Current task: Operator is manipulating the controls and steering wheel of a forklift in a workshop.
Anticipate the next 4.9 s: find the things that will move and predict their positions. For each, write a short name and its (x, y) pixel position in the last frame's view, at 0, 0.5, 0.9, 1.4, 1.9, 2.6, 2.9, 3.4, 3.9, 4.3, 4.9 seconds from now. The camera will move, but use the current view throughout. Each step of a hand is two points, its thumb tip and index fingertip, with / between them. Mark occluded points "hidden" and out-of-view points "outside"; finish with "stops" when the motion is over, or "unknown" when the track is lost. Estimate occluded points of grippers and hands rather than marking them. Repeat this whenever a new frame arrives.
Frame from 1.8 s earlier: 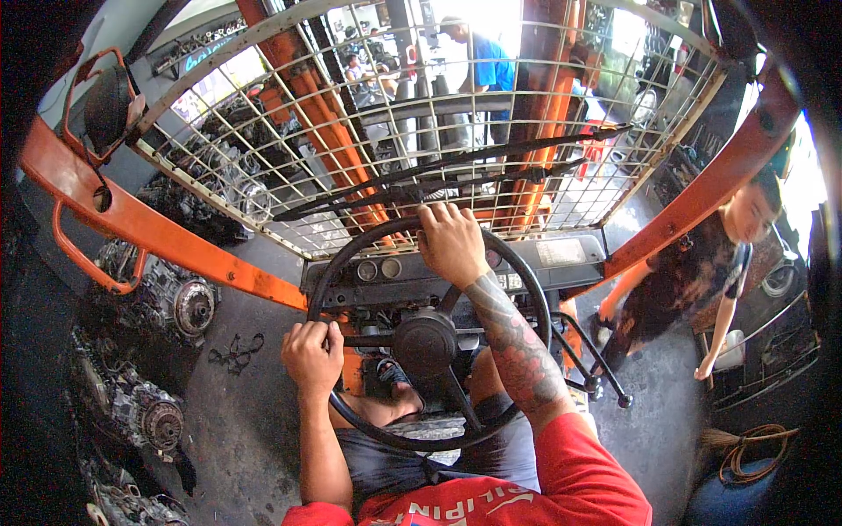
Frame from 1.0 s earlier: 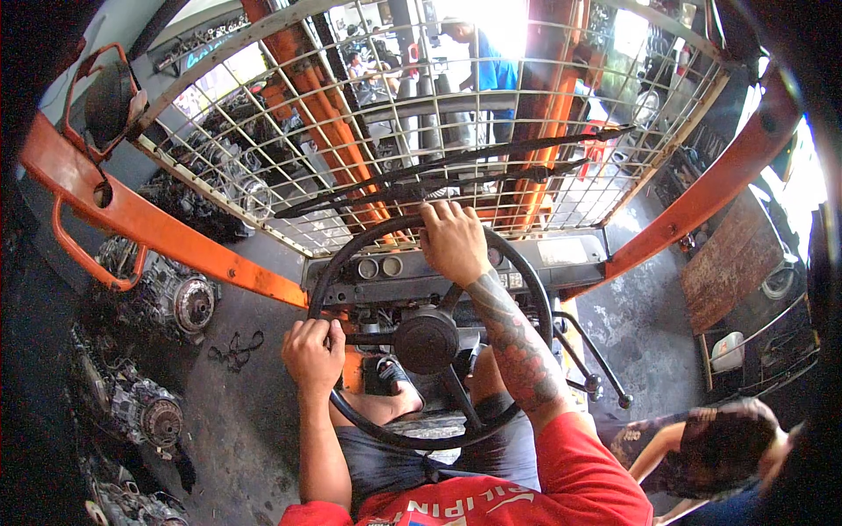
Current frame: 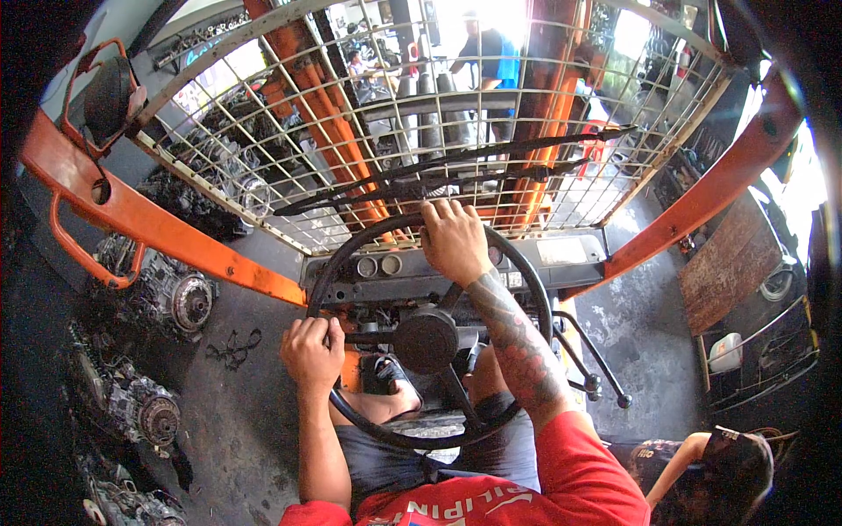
short black control lever: (576, 385) (576, 385) (576, 385) (576, 385) (554, 386) (554, 369) (555, 367) (557, 368) (555, 366) (557, 367) (555, 357)
left hand: (333, 321)/(325, 336) (335, 318)/(328, 335) (336, 326)/(327, 343) (333, 327)/(324, 348) (329, 331)/(322, 349) (328, 336)/(321, 353) (327, 337)/(320, 354) (325, 337)/(319, 354) (324, 338)/(317, 354) (319, 333)/(314, 347) (322, 343)/(317, 358)
right hand: (425, 230)/(427, 203) (529, 306)/(542, 287) (550, 351)/(564, 319) (550, 365)/(561, 348) (550, 371)/(562, 357) (549, 377)/(559, 361) stops

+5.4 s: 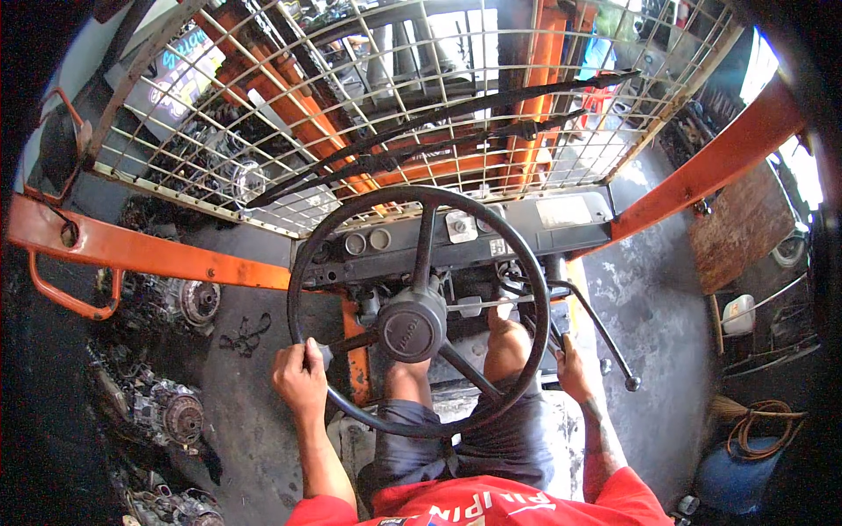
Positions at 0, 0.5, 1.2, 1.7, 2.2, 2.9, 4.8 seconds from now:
right hand: (560, 355)/(567, 338) (559, 351)/(565, 343) (560, 356)/(564, 341) (560, 357)/(566, 341) (566, 370)/(572, 362) stops

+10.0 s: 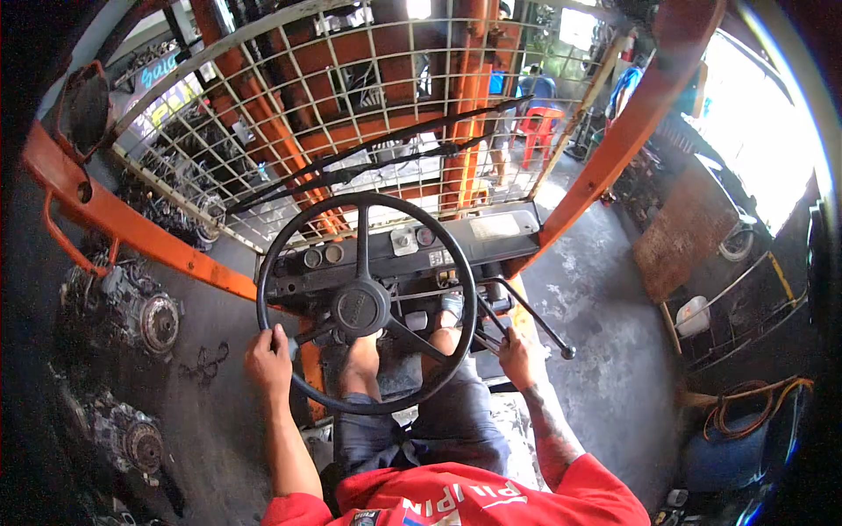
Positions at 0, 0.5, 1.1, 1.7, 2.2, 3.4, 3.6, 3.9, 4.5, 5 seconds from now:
long bent black control lever: (533, 313) (522, 304) (506, 301) (500, 281) (498, 275) stops
right hand: (505, 340)/(511, 340) (506, 320)/(513, 317) (514, 314)/(513, 304) (514, 299)/(512, 292) (515, 290)/(511, 285) (513, 283)/(511, 281) stops

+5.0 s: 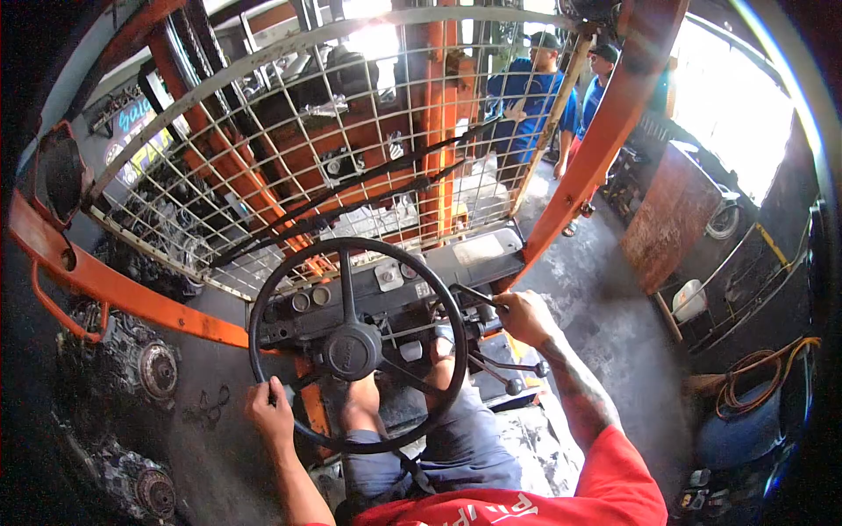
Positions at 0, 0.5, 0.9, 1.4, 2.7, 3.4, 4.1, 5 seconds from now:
long bent black control lever: (484, 299) (480, 297) (483, 297) (485, 300) (486, 298) (487, 300) (489, 302) (493, 331)
right hand: (498, 308)/(496, 307) (498, 307)/(499, 308) (501, 308)/(497, 305) (502, 310)/(497, 304) (503, 308)/(500, 306) (502, 307)/(499, 304) (502, 310)/(500, 302) (512, 350)/(510, 341)

